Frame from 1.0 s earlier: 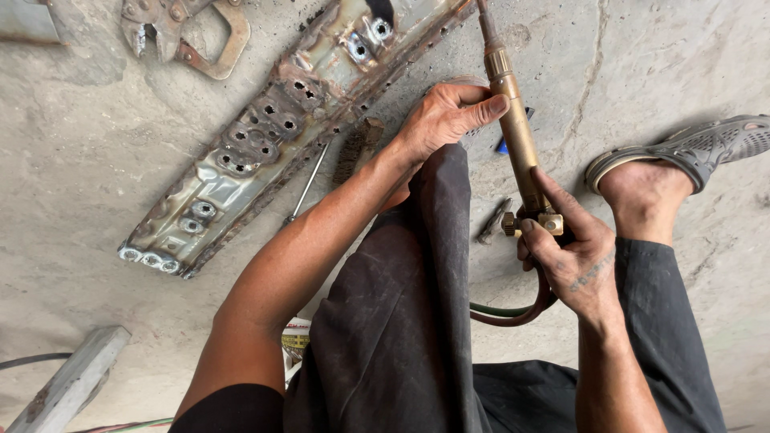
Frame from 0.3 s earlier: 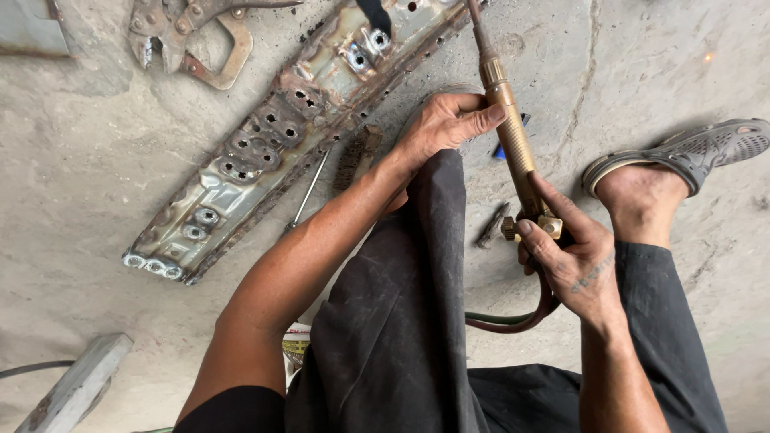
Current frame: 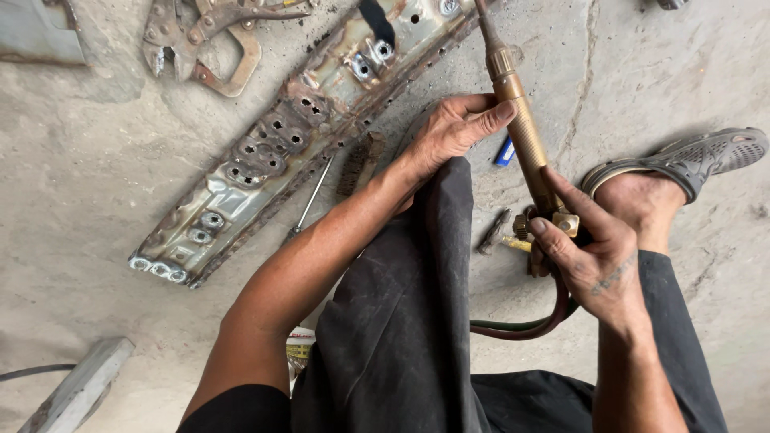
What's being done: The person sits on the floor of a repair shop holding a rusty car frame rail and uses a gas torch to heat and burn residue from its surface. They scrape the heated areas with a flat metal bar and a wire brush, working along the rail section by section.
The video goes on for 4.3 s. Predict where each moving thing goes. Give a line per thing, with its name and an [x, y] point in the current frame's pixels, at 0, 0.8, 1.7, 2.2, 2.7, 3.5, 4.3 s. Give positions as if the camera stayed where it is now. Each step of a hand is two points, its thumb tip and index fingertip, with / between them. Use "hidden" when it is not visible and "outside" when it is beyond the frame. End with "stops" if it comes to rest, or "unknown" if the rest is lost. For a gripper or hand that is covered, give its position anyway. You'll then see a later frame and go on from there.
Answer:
left hand: [507, 115]/[515, 111] [500, 104]/[512, 95] stops
right hand: [537, 226]/[549, 175] [540, 210]/[550, 160] [546, 209]/[555, 159] [545, 209]/[556, 157] [545, 209]/[554, 157] [551, 211]/[558, 157] [551, 205]/[559, 155]

